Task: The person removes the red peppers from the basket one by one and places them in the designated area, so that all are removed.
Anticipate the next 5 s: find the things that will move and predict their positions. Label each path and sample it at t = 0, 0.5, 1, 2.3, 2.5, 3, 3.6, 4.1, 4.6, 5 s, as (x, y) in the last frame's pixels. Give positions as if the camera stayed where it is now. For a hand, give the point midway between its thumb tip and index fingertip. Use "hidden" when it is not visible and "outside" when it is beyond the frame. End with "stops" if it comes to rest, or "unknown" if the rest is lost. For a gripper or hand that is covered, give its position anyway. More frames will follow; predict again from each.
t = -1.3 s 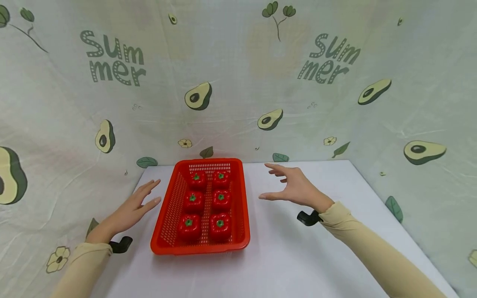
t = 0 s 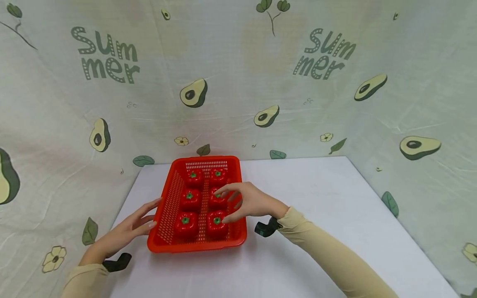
red bell pepper: (217, 224) (217, 224) (217, 224) (216, 224) (217, 224) (217, 215) (222, 193) (233, 174) (246, 163) (252, 162)
right hand: (219, 211) (212, 218) (209, 223) (210, 226) (210, 226) (211, 217) (217, 193) (229, 172) (242, 159) (250, 158)

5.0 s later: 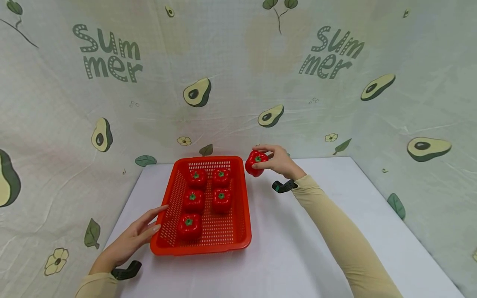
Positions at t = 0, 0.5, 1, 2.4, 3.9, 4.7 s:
red bell pepper: (256, 163) (262, 168) (262, 172) (263, 176) stops
right hand: (255, 158) (260, 163) (261, 168) (262, 170) (251, 162) (226, 176)

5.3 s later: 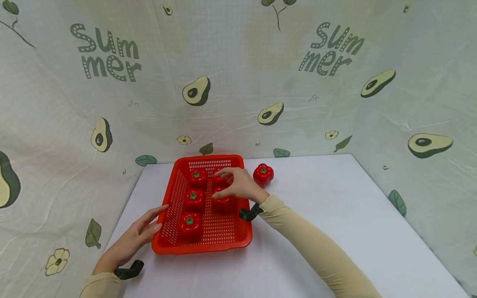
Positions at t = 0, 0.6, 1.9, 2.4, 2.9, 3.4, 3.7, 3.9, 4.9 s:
red bell pepper: (221, 199) (221, 199) (220, 198) (220, 197) (220, 193) (222, 187) (225, 181) (229, 177) (251, 164)
right hand: (214, 187) (210, 195) (212, 199) (210, 198) (211, 195) (214, 187) (217, 180) (220, 177) (243, 161)

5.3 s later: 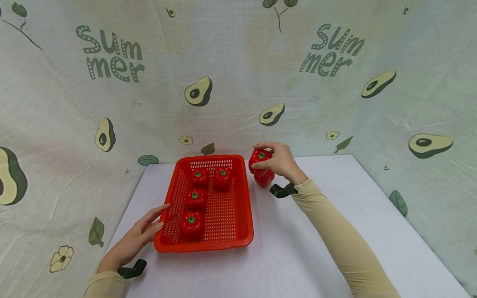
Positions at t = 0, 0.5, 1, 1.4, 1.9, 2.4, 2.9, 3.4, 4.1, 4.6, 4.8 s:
red bell pepper: (260, 161) (272, 158) (281, 161) (285, 164) (287, 168) (287, 172) stops
right hand: (255, 157) (269, 154) (279, 156) (284, 160) (286, 164) (286, 168) (285, 169) (283, 170) (284, 170) (284, 168) (284, 166)

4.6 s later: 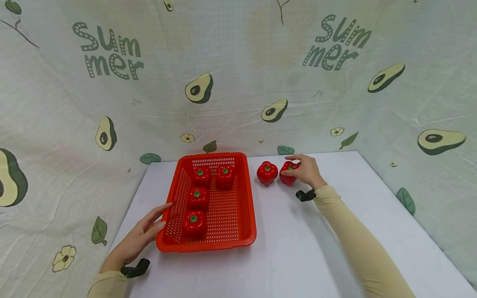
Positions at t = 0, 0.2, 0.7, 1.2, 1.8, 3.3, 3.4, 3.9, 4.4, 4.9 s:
right hand: (287, 166) (287, 164) (281, 157) (267, 155) (243, 155) (218, 168) (217, 168) (215, 172) stops

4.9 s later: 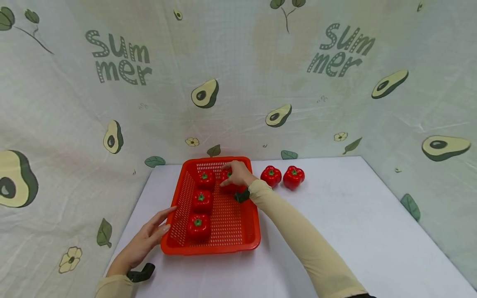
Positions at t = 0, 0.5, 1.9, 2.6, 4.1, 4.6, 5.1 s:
red bell pepper: (230, 180) (230, 180) (225, 176) (227, 173) (258, 165) (273, 167) (288, 171)
right hand: (220, 177) (221, 179) (217, 175) (219, 172) (249, 161) (266, 162) (280, 167)

